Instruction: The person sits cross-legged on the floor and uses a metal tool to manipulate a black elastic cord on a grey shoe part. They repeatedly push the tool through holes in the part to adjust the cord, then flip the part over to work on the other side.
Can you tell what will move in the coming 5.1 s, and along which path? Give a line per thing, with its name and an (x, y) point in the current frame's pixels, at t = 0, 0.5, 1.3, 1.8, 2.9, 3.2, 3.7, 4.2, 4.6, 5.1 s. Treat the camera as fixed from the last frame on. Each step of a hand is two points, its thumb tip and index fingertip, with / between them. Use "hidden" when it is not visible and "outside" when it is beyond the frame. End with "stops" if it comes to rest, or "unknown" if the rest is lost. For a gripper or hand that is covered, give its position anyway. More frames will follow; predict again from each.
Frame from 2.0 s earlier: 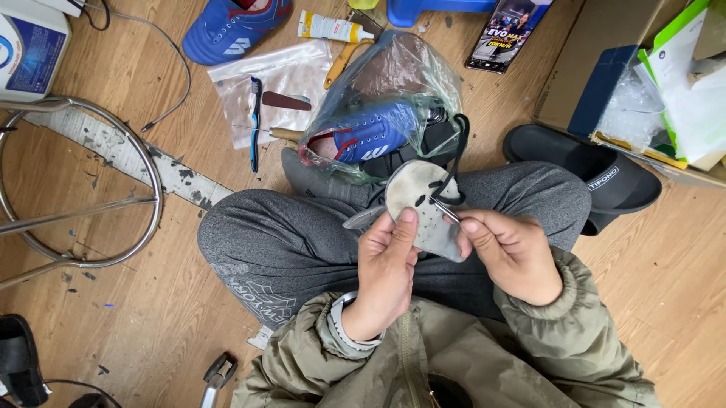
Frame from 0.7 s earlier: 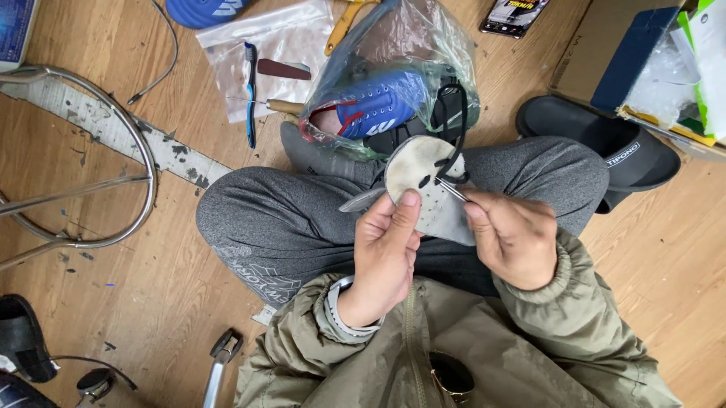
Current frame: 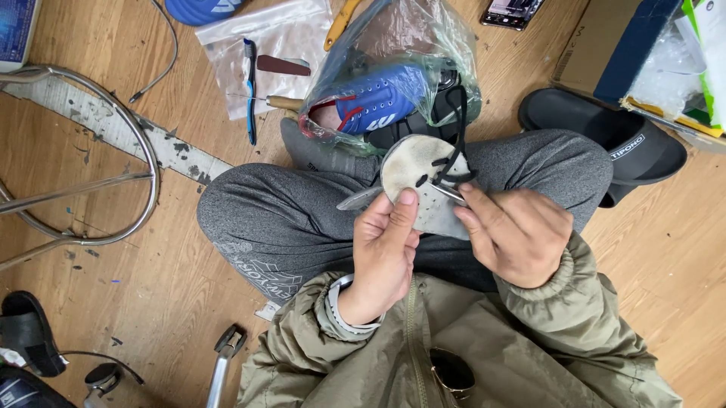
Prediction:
right hand: (465, 205)/(461, 186) (468, 202)/(463, 185) (470, 206)/(462, 206) (476, 208)/(463, 224) (471, 201)/(471, 191) (475, 204)/(459, 204) (475, 206)/(464, 199) (476, 203)/(464, 199) (478, 199)/(470, 185) (476, 199)/(469, 185)

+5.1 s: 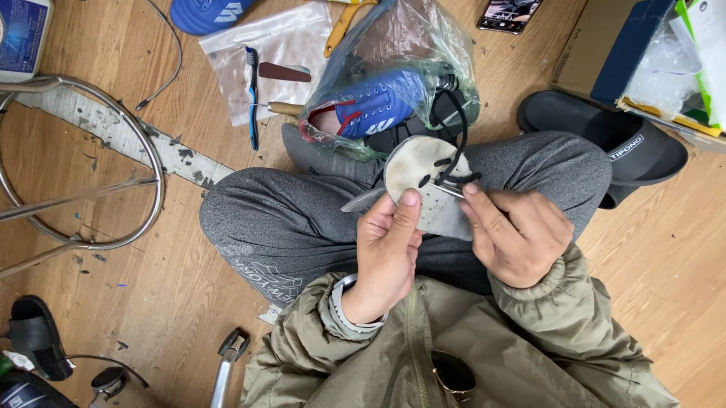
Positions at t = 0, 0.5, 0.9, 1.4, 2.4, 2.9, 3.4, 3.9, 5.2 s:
right hand: (473, 200)/(465, 186) (474, 198)/(463, 187) (470, 204)/(463, 193) (466, 203)/(461, 192) (466, 203)/(460, 196) (469, 204)/(459, 203) (472, 202)/(457, 222) (472, 203)/(470, 189) (467, 208)/(456, 194)

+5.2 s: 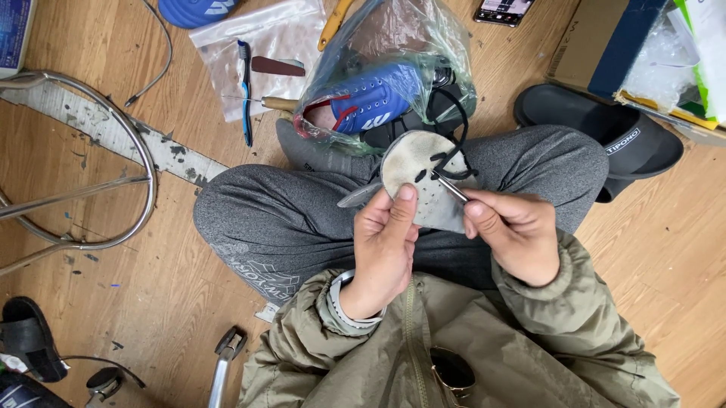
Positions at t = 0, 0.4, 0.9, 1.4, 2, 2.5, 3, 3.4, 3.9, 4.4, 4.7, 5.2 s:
grey perforated shoe part laced with black cord: (423, 180) (425, 179) (428, 179) (426, 179) (426, 179) (433, 181) (431, 180) (423, 180) (429, 183) (434, 211) (457, 224) (471, 232)
metal tweezers: (455, 190) (452, 186) (452, 188) (456, 187) (453, 189) (457, 191) (458, 191) (512, 205) (506, 159) (490, 211) (503, 240) (545, 240)
left hand: (404, 193)/(419, 182) (406, 195)/(420, 182) (408, 196)/(421, 183) (410, 189)/(425, 180) (409, 187)/(425, 181) (415, 190)/(431, 181) (415, 187)/(430, 177) (408, 192)/(422, 186) (401, 185)/(412, 169) (452, 216)/(439, 196) (422, 225)/(419, 188) (446, 260)/(435, 210)
right hand: (467, 205)/(455, 191) (471, 199)/(460, 183) (473, 200)/(462, 188) (471, 206)/(466, 187) (469, 203)/(465, 189) (475, 198)/(464, 195) (468, 208)/(462, 201) (513, 215)/(506, 201) (512, 174)/(506, 165) (462, 210)/(465, 201) (510, 214)/(484, 206) (489, 225)/(483, 229)

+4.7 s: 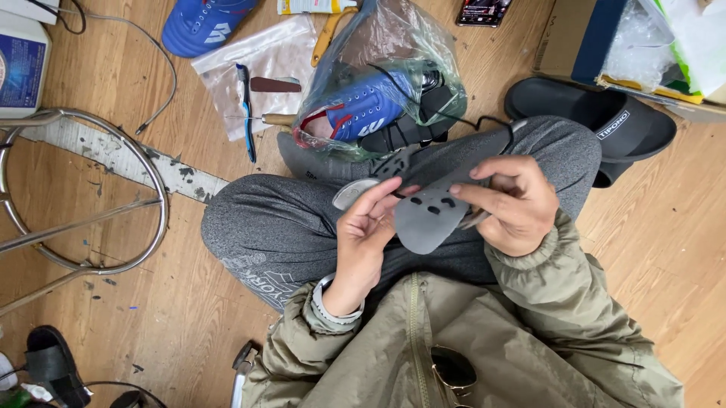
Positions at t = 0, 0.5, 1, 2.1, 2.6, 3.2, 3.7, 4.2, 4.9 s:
grey perforated shoe part laced with black cord: (433, 209) (441, 211) (437, 242) (413, 215) (396, 191) (385, 173) (392, 170) (393, 168) (400, 167)
metal tweezers: (474, 218) (512, 214) (493, 213) (468, 157) (462, 129) (424, 194) (400, 198) stops
left hand: (403, 214)/(398, 180) (416, 235)/(402, 190) (441, 240)/(435, 164) (394, 199)/(405, 184) (384, 194)/(390, 188) (376, 191)/(374, 166) (371, 204)/(370, 167) (374, 204)/(373, 163) (376, 198)/(378, 160)
right hand: (477, 192)/(455, 188) (460, 205)/(456, 210) (437, 218)/(448, 231) (454, 174)/(444, 159) (444, 148)/(433, 126) (434, 203)/(422, 198) (418, 207)/(404, 208) (416, 204)/(401, 217) (420, 207)/(407, 212)

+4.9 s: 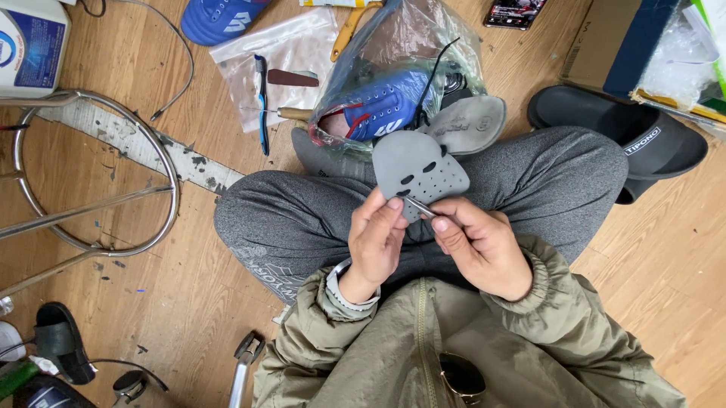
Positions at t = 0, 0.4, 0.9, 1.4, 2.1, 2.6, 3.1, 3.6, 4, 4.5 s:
grey perforated shoe part laced with black cord: (420, 171) (413, 174) (412, 200) (417, 191) (422, 195) (424, 197) (414, 185) (418, 189) (414, 173) (414, 172)
metal tweezers: (422, 207) (534, 192) (464, 210) (492, 208) (478, 213) (478, 192) (435, 217) (448, 207) (436, 195) (434, 193)
left hand: (393, 203)/(397, 163) (399, 190)/(402, 175) (392, 213)/(393, 213) (400, 196)/(402, 193) (400, 205)/(417, 200) (397, 205)/(408, 197) (412, 207)/(418, 201) (403, 197)/(405, 184) (404, 194)/(406, 182) (395, 194)/(405, 188)
right hand: (441, 217)/(426, 221) (490, 197)/(513, 154) (448, 203)/(435, 194) (458, 231)/(452, 185) (458, 213)/(460, 190) (454, 216)/(450, 171) (420, 205)/(418, 198) (438, 201)/(428, 191) (456, 200)/(443, 191) (454, 200)/(450, 192)

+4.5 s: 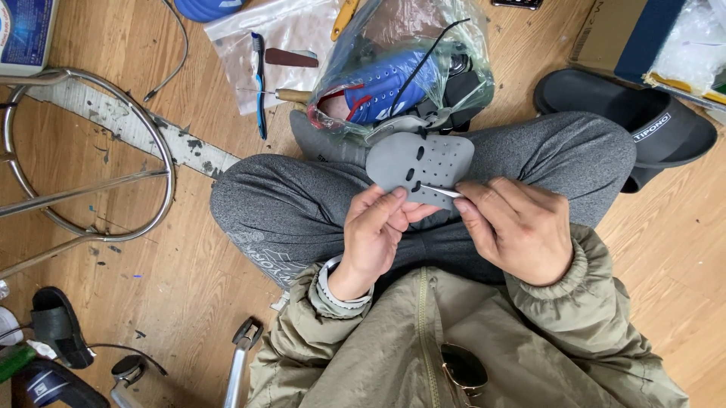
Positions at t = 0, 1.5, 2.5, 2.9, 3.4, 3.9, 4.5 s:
grey perforated shoe part laced with black cord: (421, 168) (436, 169) (432, 157) (446, 157) (425, 174) (409, 174) (396, 175)
metal tweezers: (442, 192) (449, 195) (496, 150) (478, 162) (472, 173) (482, 167) (462, 184)
left hand: (401, 191)/(412, 185) (417, 177)/(430, 190) (436, 192)/(426, 174) (376, 209)/(355, 183) (436, 222)/(439, 197) (414, 193)/(420, 171) (415, 190)/(418, 173)
right hand: (464, 200)/(459, 190) (464, 197)/(463, 190) (469, 170)/(466, 175) (456, 180)/(469, 190) (448, 184)/(450, 190) (487, 179)/(482, 162) (477, 194)/(474, 178)

